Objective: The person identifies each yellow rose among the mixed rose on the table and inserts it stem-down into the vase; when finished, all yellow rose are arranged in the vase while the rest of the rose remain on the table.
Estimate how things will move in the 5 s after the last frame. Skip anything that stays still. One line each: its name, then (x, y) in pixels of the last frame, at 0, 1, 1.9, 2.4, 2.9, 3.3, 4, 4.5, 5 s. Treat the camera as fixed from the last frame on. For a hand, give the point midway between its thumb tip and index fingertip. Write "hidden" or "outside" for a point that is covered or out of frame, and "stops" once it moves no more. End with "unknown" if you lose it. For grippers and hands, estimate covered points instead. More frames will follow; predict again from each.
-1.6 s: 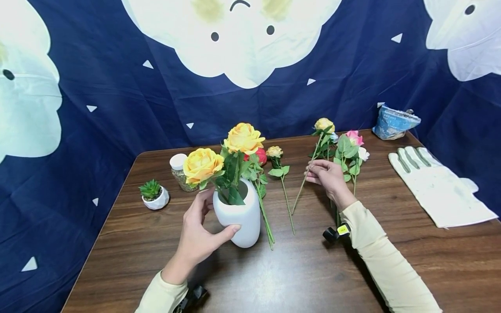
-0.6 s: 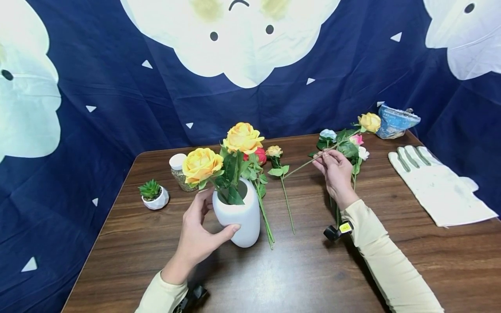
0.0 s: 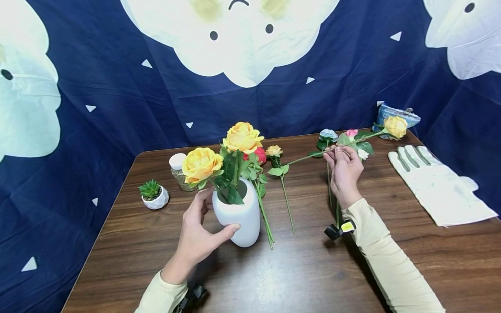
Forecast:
yellow rose: (362, 140) (372, 130) (379, 124) (384, 130) (375, 137) (325, 127) (276, 136) (264, 156) (259, 162)
right hand: (332, 147) (336, 139) (332, 140) (322, 150) (304, 162) (271, 164) (246, 178) (243, 182) (287, 157)

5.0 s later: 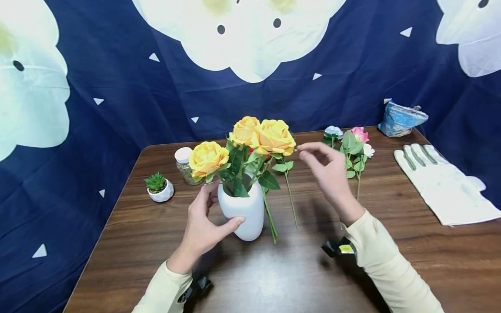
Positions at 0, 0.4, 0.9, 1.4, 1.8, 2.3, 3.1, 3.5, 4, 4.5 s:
right hand: (292, 153) (314, 141) (299, 159) (289, 167) (285, 171) (283, 173) (279, 179) (280, 179) (282, 179) (283, 177)

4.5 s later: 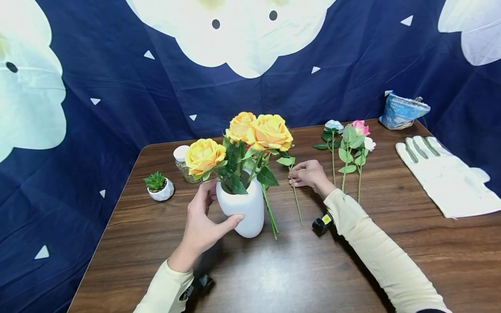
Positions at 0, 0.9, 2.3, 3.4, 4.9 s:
yellow rose: (289, 163) (312, 139) (374, 121) (391, 109) (379, 140)
right hand: (284, 173) (299, 153) (345, 124) (366, 115) (315, 149)

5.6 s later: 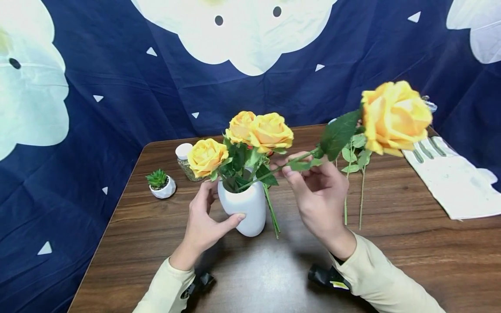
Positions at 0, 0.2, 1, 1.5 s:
yellow rose: (327, 150) (312, 152) (294, 161) hidden
right hand: (280, 164) (273, 165) (259, 174) unknown

